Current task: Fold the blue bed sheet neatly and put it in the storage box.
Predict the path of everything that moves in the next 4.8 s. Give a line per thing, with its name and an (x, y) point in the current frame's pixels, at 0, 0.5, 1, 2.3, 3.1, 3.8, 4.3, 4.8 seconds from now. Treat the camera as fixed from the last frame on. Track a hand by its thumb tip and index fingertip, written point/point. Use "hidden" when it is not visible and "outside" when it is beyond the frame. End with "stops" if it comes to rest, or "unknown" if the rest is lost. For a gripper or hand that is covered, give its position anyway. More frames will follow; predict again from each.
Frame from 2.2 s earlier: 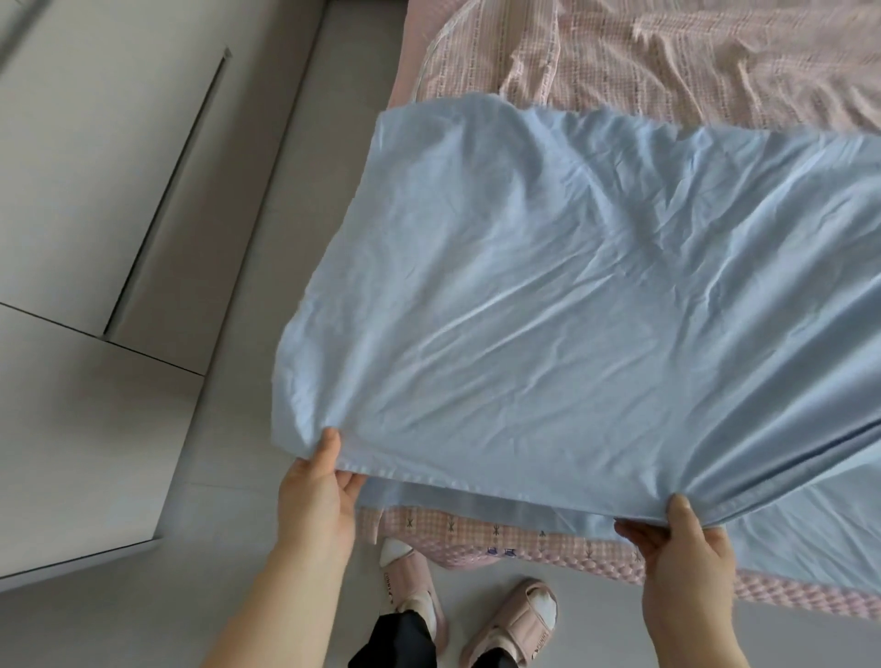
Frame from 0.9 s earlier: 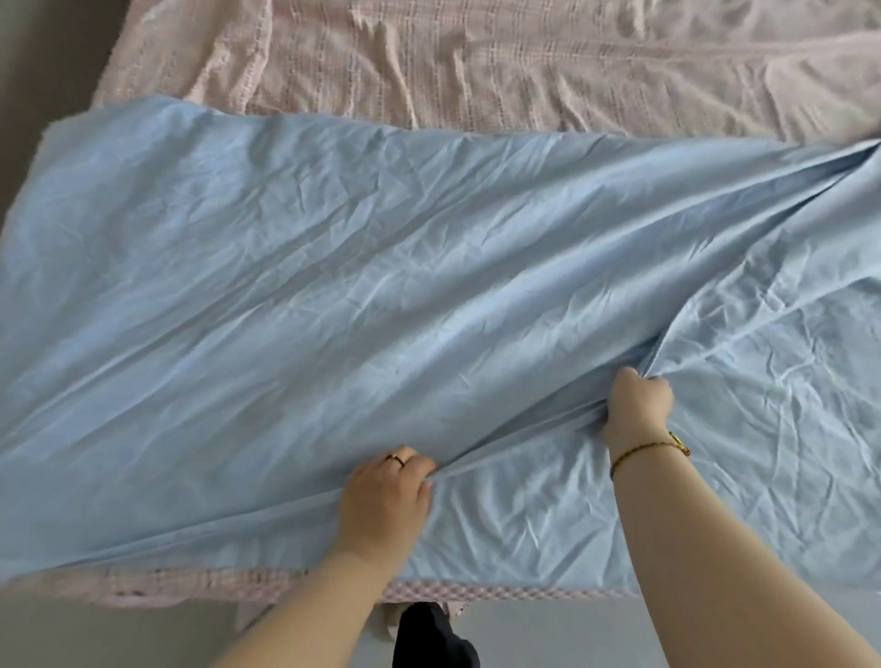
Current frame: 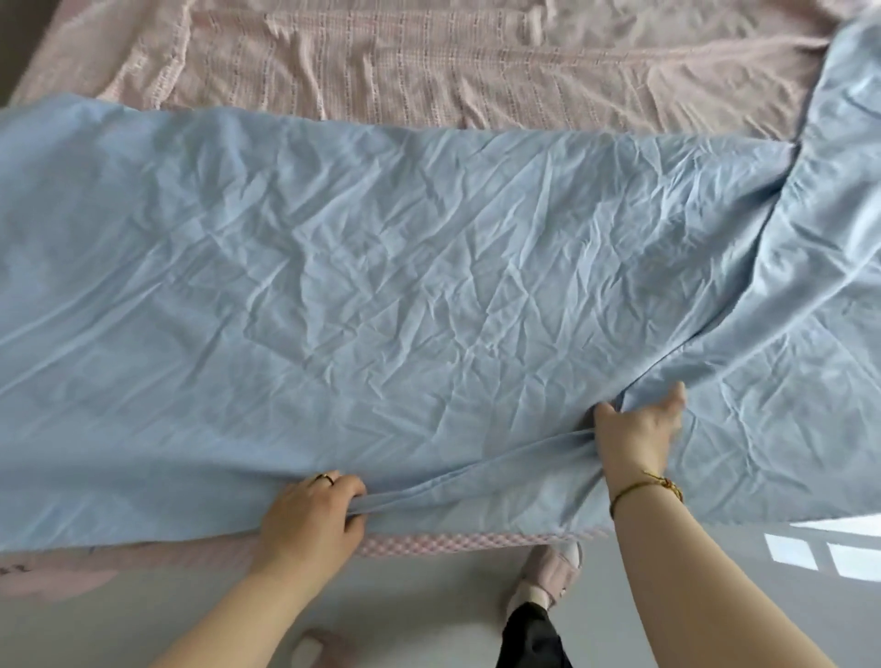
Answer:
light blue bed sheet: (440, 324) (634, 304) (720, 320) outside outside outside outside outside
left hand: (363, 560)/(364, 533) (699, 440)/(678, 441) (727, 476)/(716, 488) outside outside outside outside outside
right hand: (612, 404)/(678, 380) (759, 356)/(744, 371) outside outside outside outside outside outside

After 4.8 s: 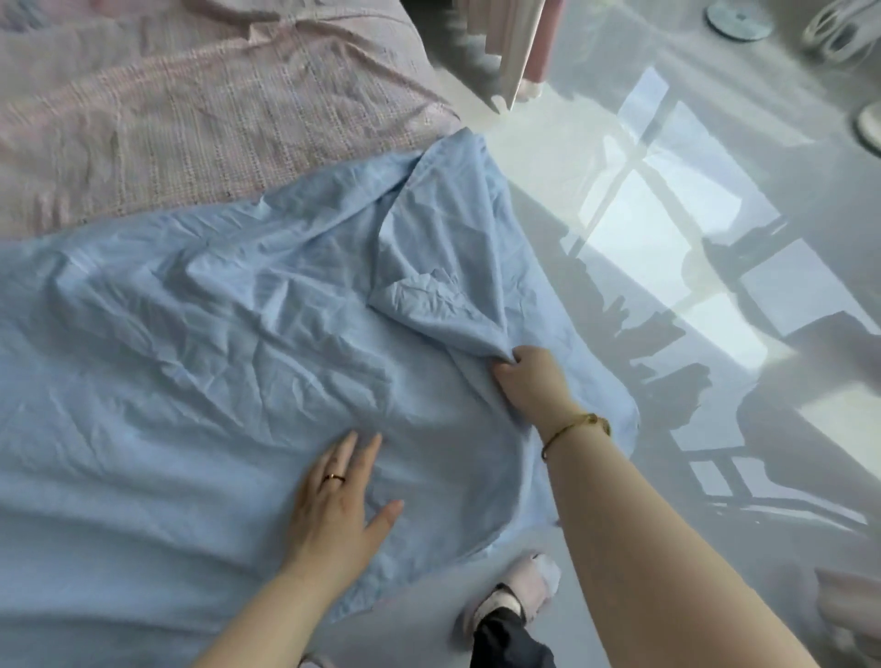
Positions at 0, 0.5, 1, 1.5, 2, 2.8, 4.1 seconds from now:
light blue bed sheet: (275, 399) (415, 333) (471, 323) (487, 322) (541, 305) (354, 307) (255, 359)
left hand: (397, 503)/(374, 445) (570, 453)/(554, 393) (604, 460)/(606, 402) (598, 458)/(599, 402) (680, 344)/(666, 332) (505, 308)/(536, 259) outside/(859, 372)
right hand: (493, 362)/(503, 381) (624, 416)/(634, 417) (625, 440)/(632, 440) (624, 423)/(627, 423) (692, 377)/(715, 376) (642, 358)/(656, 367) (588, 249)/(553, 243)

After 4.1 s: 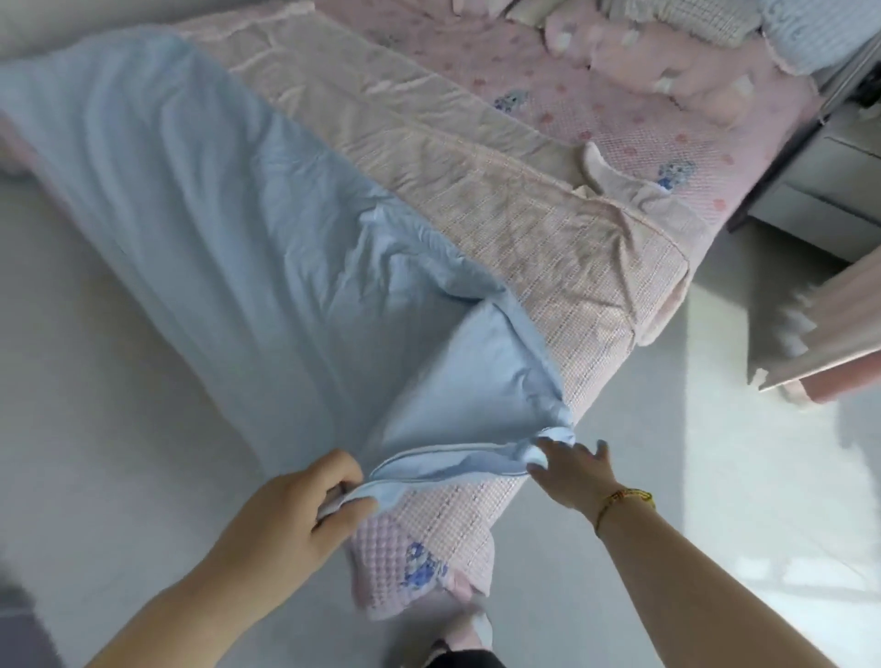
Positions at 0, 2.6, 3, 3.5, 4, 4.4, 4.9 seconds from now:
light blue bed sheet: (289, 275) (571, 190) (569, 211) (523, 219) (657, 135) (590, 207) (444, 207)
left hand: (368, 523)/(370, 501) (591, 510)/(600, 485) (629, 506)/(610, 507) (547, 485)/(586, 484) (568, 467)/(581, 460) (580, 506)/(564, 514) (455, 460)/(440, 471)
right hand: (530, 454)/(529, 433) (771, 194)/(745, 176) (778, 189)/(754, 187) (742, 233)/(711, 233) (819, 110)/(830, 89) (781, 209)/(799, 191) (669, 199)/(665, 193)

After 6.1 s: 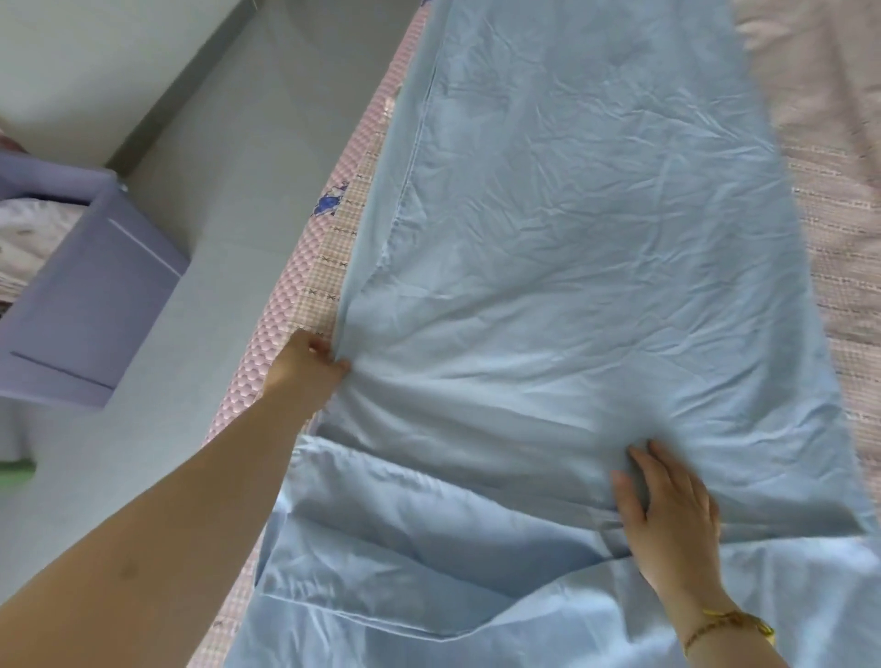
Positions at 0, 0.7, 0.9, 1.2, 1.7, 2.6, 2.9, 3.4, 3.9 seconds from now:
light blue bed sheet: (571, 289) (577, 327) (572, 332) (567, 336) (577, 333) (592, 252) (560, 245) (482, 214) (519, 198)
left hand: (343, 359)/(334, 352) (531, 593)/(510, 477) (497, 646)/(488, 523) (508, 591)/(502, 538) (421, 537)/(421, 523) (402, 356)/(362, 308) (372, 339)/(351, 324) (324, 286)/(328, 277) (416, 211)/(421, 221)
right hand: (606, 473)/(622, 460) (669, 534)/(671, 493) (702, 531)/(714, 516) (738, 529)/(743, 542) (785, 548)/(781, 545) (521, 421)/(542, 383) (513, 396)/(544, 364) (506, 392)/(549, 357) (485, 426)/(529, 398)

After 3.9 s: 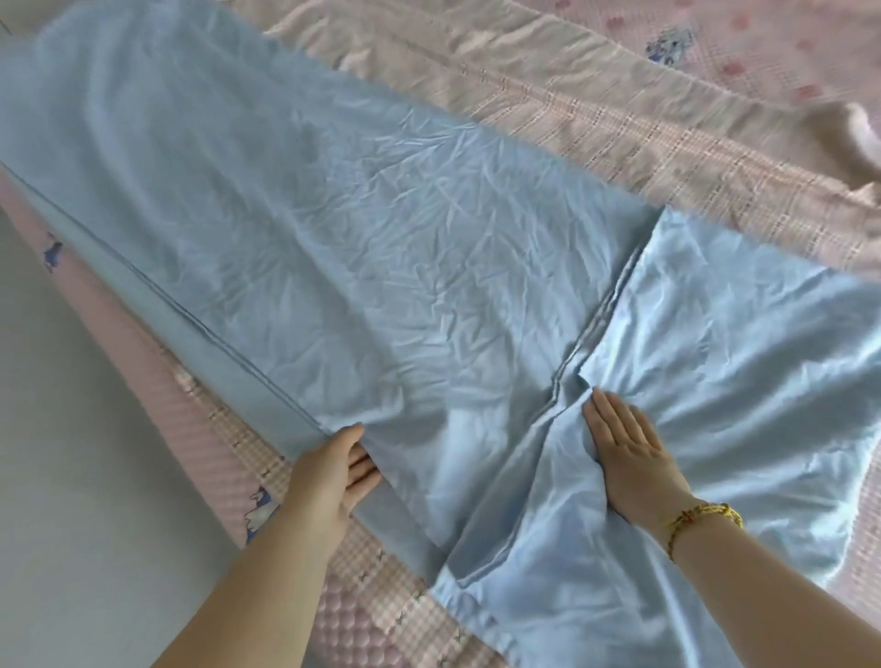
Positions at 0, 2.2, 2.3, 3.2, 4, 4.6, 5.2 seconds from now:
light blue bed sheet: (440, 317) (352, 260) (352, 260) (530, 355) (480, 335) (520, 335) (446, 249)
right hand: (606, 480)/(591, 421) (330, 409)/(327, 420) (414, 438)/(478, 427) (490, 490)/(533, 459) (460, 437)/(487, 425) (712, 651)/(710, 667) (477, 372)/(481, 325)

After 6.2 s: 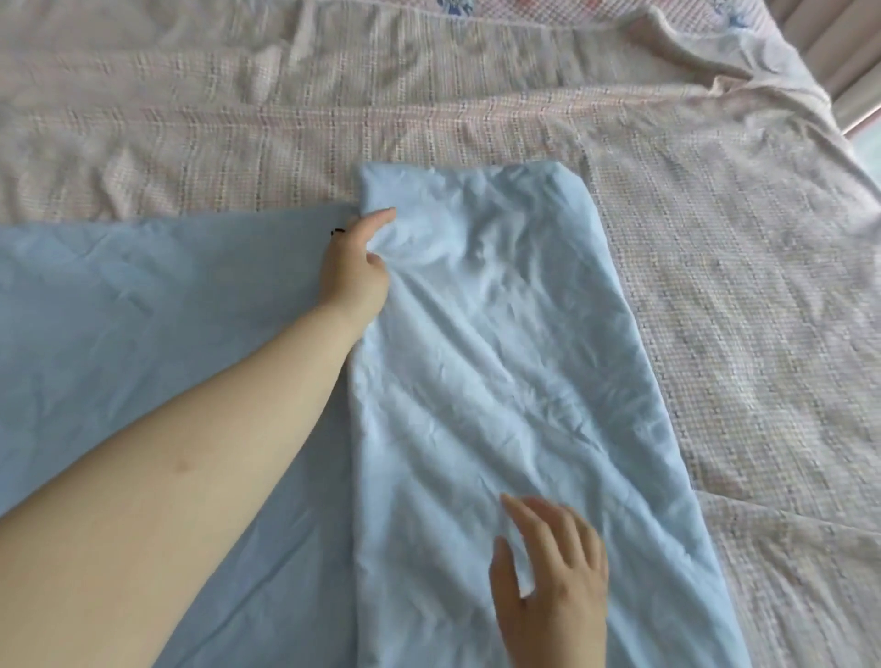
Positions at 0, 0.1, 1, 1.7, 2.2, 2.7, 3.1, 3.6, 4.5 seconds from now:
light blue bed sheet: (344, 427) (345, 418) (300, 455) (230, 521) (53, 525) outside outside outside outside
left hand: (360, 262)/(379, 209) (331, 277)/(343, 222) (368, 482)/(359, 478) (306, 644)/(310, 641) outside outside outside outside outside
right hand: (504, 514)/(498, 485) (540, 477)/(566, 429) (452, 454)/(471, 422) (438, 579)/(451, 506) outside outside outside outside outside

